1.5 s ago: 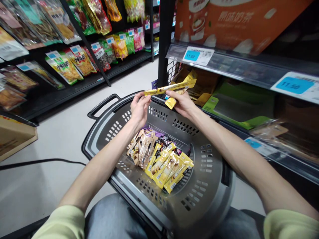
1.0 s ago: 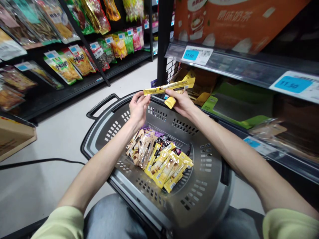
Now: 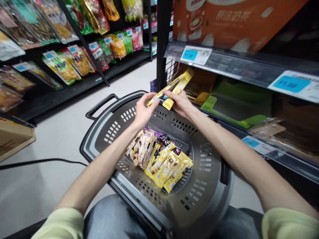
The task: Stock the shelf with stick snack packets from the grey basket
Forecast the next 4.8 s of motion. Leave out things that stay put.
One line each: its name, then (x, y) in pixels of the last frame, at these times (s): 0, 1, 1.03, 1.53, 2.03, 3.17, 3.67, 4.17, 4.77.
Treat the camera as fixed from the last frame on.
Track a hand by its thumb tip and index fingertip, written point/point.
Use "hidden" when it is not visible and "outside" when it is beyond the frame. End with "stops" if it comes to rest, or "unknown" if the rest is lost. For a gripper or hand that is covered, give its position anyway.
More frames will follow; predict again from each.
yellow stick packet: (164, 90) (159, 89) (159, 89) (158, 92) (154, 96) (183, 80) hidden hidden hidden
yellow stick packet: (178, 88) (176, 87) (176, 87) (177, 87) (174, 88) (144, 114) hidden hidden (153, 101)
left hand: (160, 100)/(157, 96) (161, 101)/(161, 103) (161, 101)/(160, 103) (164, 103)/(158, 107) (157, 106)/(153, 98) (187, 82)/(190, 80) (187, 88)/(193, 82) (170, 102)/(177, 93) (140, 94)/(143, 94)
right hand: (164, 91)/(166, 92) (160, 97)/(165, 95) (160, 97)/(165, 95) (161, 97)/(166, 95) (156, 102)/(163, 99) (155, 123)/(148, 117) unknown

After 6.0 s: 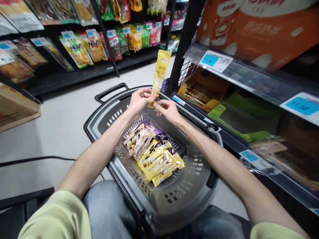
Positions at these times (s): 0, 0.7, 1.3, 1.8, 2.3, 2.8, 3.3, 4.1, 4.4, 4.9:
yellow stick packet: (159, 78) (157, 85) (148, 82) (151, 82) (151, 84) (163, 89) (161, 95) (161, 103) (163, 101) (159, 97)
left hand: (161, 96)/(153, 93) (156, 95)/(153, 90) (148, 90)/(145, 87) (150, 90)/(147, 88) (150, 91)/(148, 88) (161, 95)/(160, 95) (160, 98)/(159, 99) (163, 99)/(162, 99) (167, 102)/(164, 102) (163, 100)/(160, 100)
right hand: (153, 104)/(154, 108) (152, 107)/(152, 112) (153, 103)/(158, 105) (112, 176)/(116, 180) unknown

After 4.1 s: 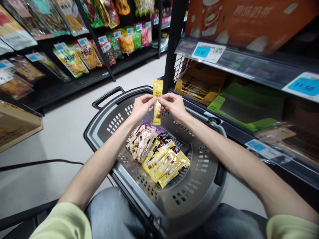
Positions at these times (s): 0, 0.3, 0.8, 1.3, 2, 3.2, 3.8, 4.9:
yellow stick packet: (158, 102) (160, 100) (155, 97) (155, 90) (155, 90) (156, 91) (158, 89) (159, 85)
left hand: (159, 98)/(158, 98) (163, 101)/(161, 101) (160, 99)/(156, 99) (158, 95)/(152, 94) (158, 100)/(151, 97) (159, 99)/(155, 96) (159, 104)/(157, 98) (162, 105)/(156, 97)

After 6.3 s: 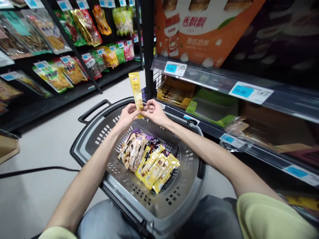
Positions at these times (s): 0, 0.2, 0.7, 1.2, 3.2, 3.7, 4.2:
yellow stick packet: (137, 95) (135, 96) (147, 105) (164, 88) hidden hidden hidden
left hand: (143, 112)/(139, 107) (142, 111)/(138, 107) (142, 110)/(145, 110) (139, 108)/(142, 105) (140, 118)/(143, 110) (150, 127)/(155, 118) (163, 125)/(162, 120)
right hand: (141, 113)/(146, 106) (142, 114)/(143, 111) (148, 110)/(143, 107) (172, 90)/(171, 85) (162, 146)/(159, 141) (168, 154)/(165, 154) (155, 141)/(150, 141)

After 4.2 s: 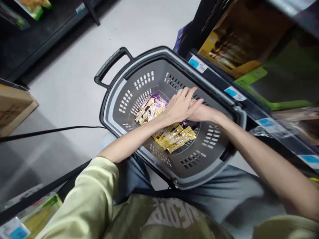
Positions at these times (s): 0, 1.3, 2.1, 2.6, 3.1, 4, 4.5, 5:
yellow stick packet: hidden (218, 73) (187, 98) (209, 84) (200, 89) (208, 81) (229, 73) (229, 70)
left hand: (201, 99)/(198, 89) (205, 86)/(198, 81) (194, 79)/(183, 77) (200, 103)/(196, 94) (196, 102)/(188, 102) (197, 99)/(190, 98) (203, 95)/(193, 98) (206, 94)/(194, 99)
right hand: (181, 113)/(175, 112) (229, 62)/(222, 69) (180, 107)/(180, 106) (239, 67)/(220, 70) (233, 69)/(213, 75) (212, 74)/(206, 79) (251, 54)/(239, 61) (236, 59)/(218, 66)

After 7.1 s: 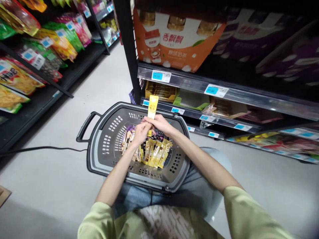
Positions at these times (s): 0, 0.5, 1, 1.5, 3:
left hand: (152, 122)/(153, 134) (154, 123)/(157, 129) (154, 123)/(157, 132) (154, 123)/(156, 131) (150, 121)/(151, 119)
right hand: (143, 118)/(143, 125) (149, 110)/(148, 116) (145, 114)/(145, 119) (144, 120)/(142, 122) (145, 119)/(147, 117)

